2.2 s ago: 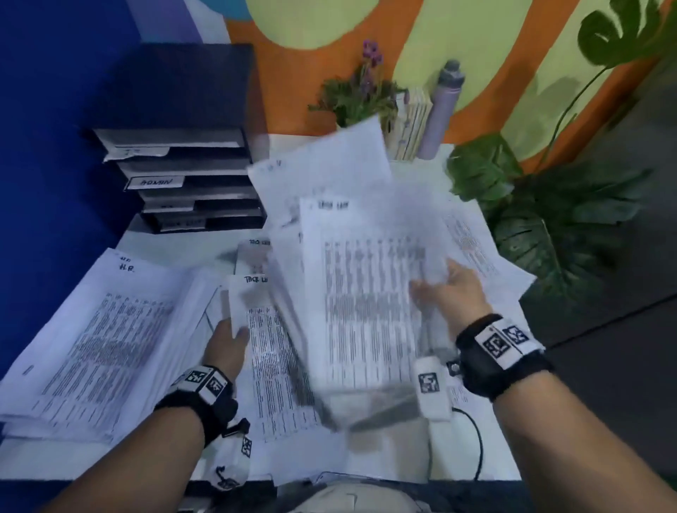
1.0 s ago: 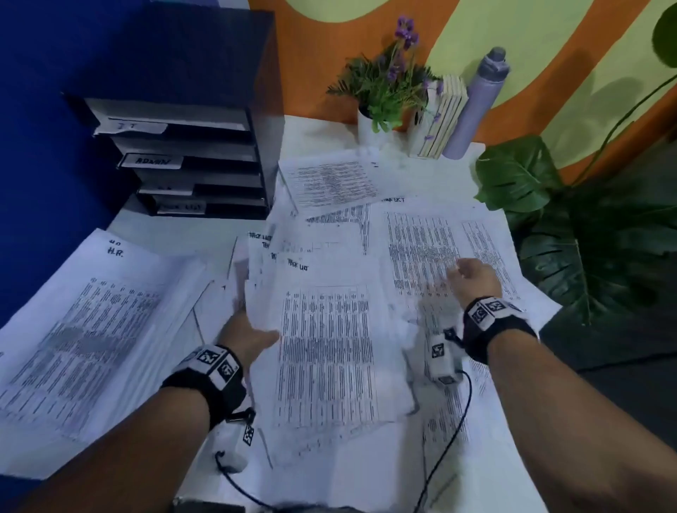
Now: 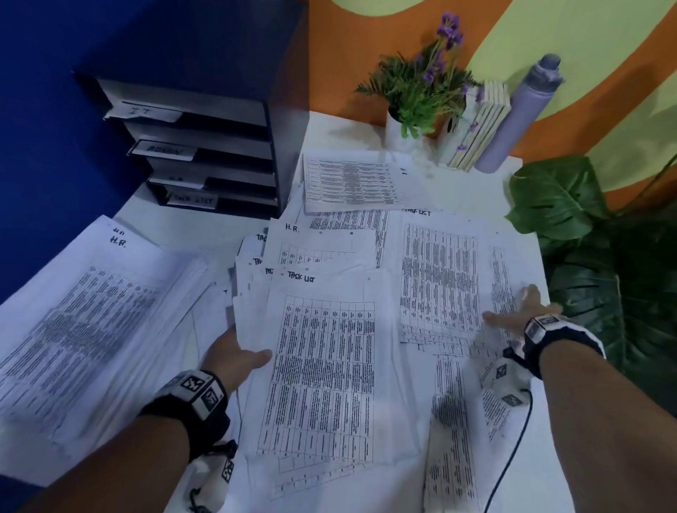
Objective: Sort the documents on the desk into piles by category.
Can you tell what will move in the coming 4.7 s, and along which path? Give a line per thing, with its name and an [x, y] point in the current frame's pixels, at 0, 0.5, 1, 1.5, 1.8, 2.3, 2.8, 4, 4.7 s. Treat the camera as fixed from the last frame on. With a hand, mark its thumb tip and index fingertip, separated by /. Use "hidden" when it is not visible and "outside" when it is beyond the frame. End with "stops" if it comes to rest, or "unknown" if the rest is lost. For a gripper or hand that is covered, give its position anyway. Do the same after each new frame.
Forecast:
stack of papers topped by a Task List sheet: [444, 277] [453, 270] [536, 176] [385, 266] [398, 335] [392, 323] [367, 331] [361, 345] [293, 355]
left hand: [271, 352]/[260, 330] [267, 353]/[259, 327] [248, 365]/[246, 317] [231, 347]/[241, 329] [247, 367]/[230, 343] [256, 373]/[265, 360] [287, 356]/[278, 329] [234, 359]/[211, 335] [218, 386]/[211, 333]
right hand: [483, 316]/[532, 289] [511, 302]/[520, 302] [649, 259]/outside [436, 330]/[453, 299] [448, 375]/[477, 363] [441, 382]/[461, 354] [417, 338]/[434, 320] [415, 353]/[418, 344] [334, 356]/[348, 342]

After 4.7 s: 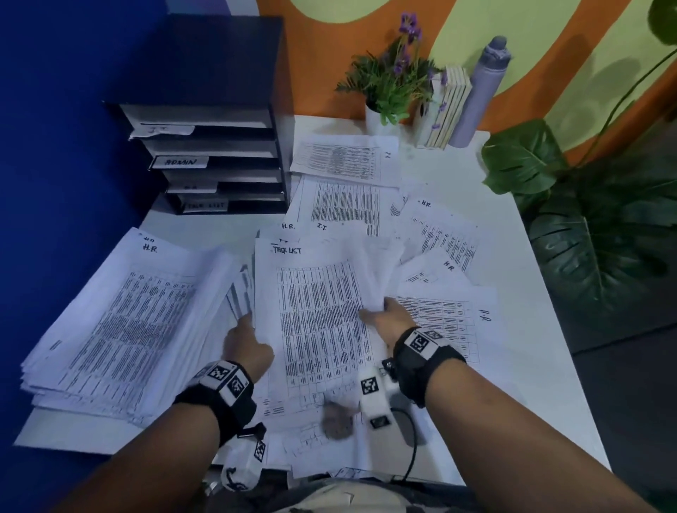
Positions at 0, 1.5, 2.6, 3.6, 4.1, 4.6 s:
stack of papers topped by a Task List sheet: [320, 323] [346, 270] [336, 272] [326, 253] [328, 261] [307, 257]
left hand: [262, 356]/[246, 315] [289, 271]/[279, 260] [287, 277]/[272, 259] [270, 255]/[243, 233] [272, 268]/[259, 242] [253, 244]/[246, 237]
right hand: [358, 312]/[367, 302] [428, 235]/[433, 154] [441, 170]/[425, 184] [370, 251]/[396, 191] [396, 238]/[407, 203] [348, 269]/[365, 235]

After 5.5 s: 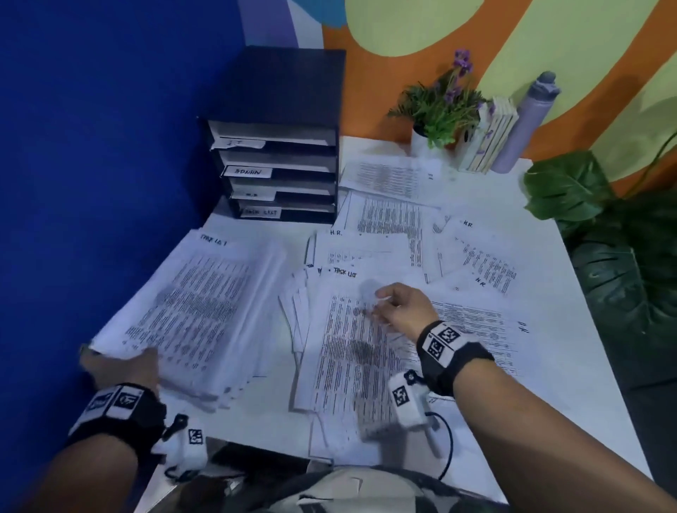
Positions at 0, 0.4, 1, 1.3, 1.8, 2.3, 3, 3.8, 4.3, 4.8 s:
stack of papers topped by an H.R. sheet: [476, 333] [457, 339] [464, 330] [426, 320] [380, 329] [384, 331] [394, 304] [427, 246] [430, 247] [405, 278]
single printed Task List sheet: hidden hidden hidden hidden hidden hidden hidden hidden [308, 227] [312, 242]
left hand: [155, 346]/[94, 346] [298, 308]/[297, 291] [396, 318]/[393, 300] [348, 347]/[341, 346] [301, 336]/[298, 329] [322, 342]/[321, 332] [352, 302]/[330, 296] [354, 275]/[337, 254] [356, 271]/[331, 264] [346, 273]/[334, 261]
right hand: [379, 306]/[375, 298] [488, 328]/[495, 321] [466, 358]/[449, 328] [449, 314]/[470, 291] [437, 322]/[437, 282] [429, 318]/[440, 313] [433, 323]/[433, 306] [450, 275]/[488, 236] [478, 212]/[509, 138] [468, 272]/[503, 199]

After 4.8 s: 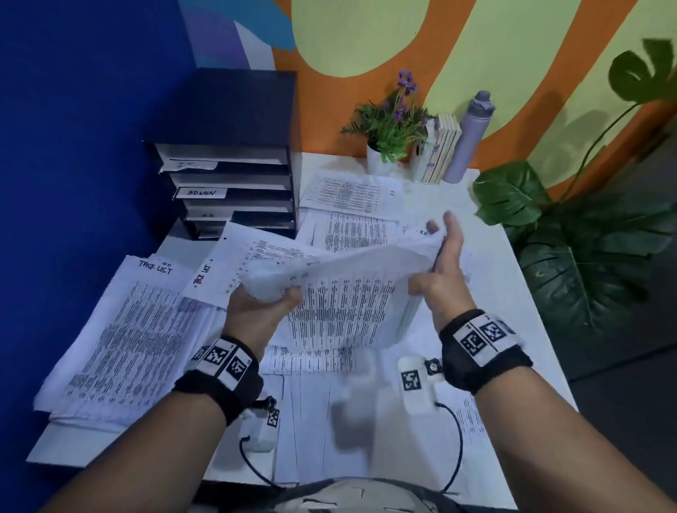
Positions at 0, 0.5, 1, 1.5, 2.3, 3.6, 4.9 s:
stack of papers topped by an H.R. sheet: [344, 296] [328, 292] [241, 260] [124, 345] [98, 345] hidden hidden
single printed Task List sheet: [254, 267] [222, 266] [222, 266] [222, 266] [201, 284] [127, 336] [127, 336]
bundle of H.R. and Admin sheets: hidden hidden hidden hidden hidden [440, 265] [432, 215]
left hand: [300, 292]/[287, 281] [294, 275]/[283, 270] [211, 316]/[206, 323] [89, 391]/[45, 408] [195, 325]/[192, 314] [288, 350]/[263, 314] [278, 357]/[272, 341]
right hand: [414, 283]/[442, 212] [372, 289]/[375, 267] [305, 254]/[308, 243] [301, 329]/[281, 299] [245, 265]/[250, 226] [418, 282]/[425, 276] [504, 193]/[508, 184]

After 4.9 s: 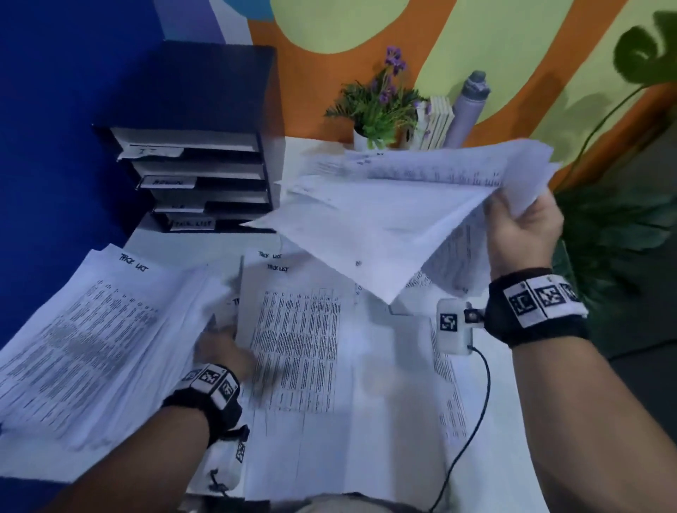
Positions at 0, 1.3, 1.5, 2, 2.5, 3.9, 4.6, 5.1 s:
bundle of H.R. and Admin sheets: [413, 212] [383, 291] [338, 354] [363, 382] [313, 389] [321, 342] [317, 316] [314, 290]
left hand: [250, 360]/[246, 343] [217, 332]/[219, 317] [269, 379]/[278, 362] [282, 364]/[269, 369] [263, 364]/[258, 358] [270, 341]/[266, 318] unknown
right hand: [491, 188]/[495, 179] [451, 265]/[464, 282] [396, 316]/[401, 321] [416, 360]/[429, 333] [394, 295]/[400, 287] [370, 369]/[378, 337] unknown

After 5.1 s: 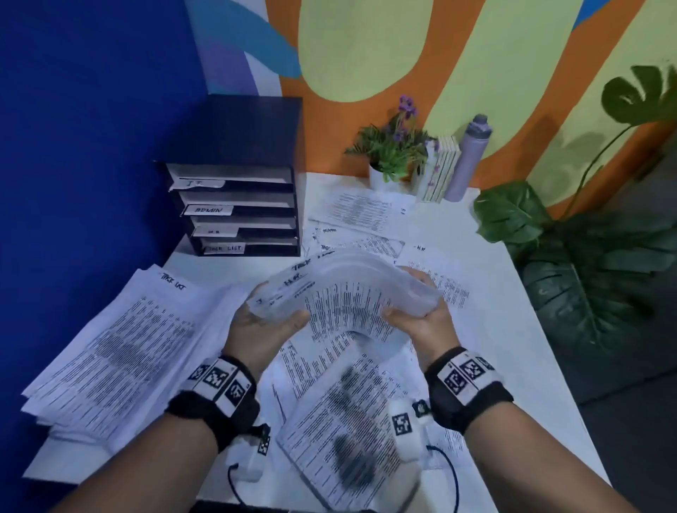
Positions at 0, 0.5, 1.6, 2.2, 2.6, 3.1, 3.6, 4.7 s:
bundle of H.R. and Admin sheets: [344, 301] [343, 297] [148, 314] [138, 351] stops
loose batch of Task List sheets: [344, 428] [344, 428] [344, 428] [348, 409] [360, 396] [333, 346] [330, 320] [326, 262]
small batch of Task List sheets: [426, 338] [426, 338] [426, 338] [426, 338] [428, 307] [421, 356] [429, 341] [355, 312]
left hand: [306, 307]/[281, 301] [289, 296]/[281, 284] [100, 376]/[96, 385] [282, 366]/[252, 350] [276, 369]/[277, 362] [278, 337]/[273, 343] [282, 323]/[267, 291] [307, 329]/[285, 313]
right hand: [381, 317]/[392, 278] [382, 301]/[387, 271] [351, 321]/[347, 314] [427, 389]/[432, 373] [422, 347]/[415, 341] [438, 345]/[465, 314] [464, 330]/[486, 304] [397, 285]/[395, 283]

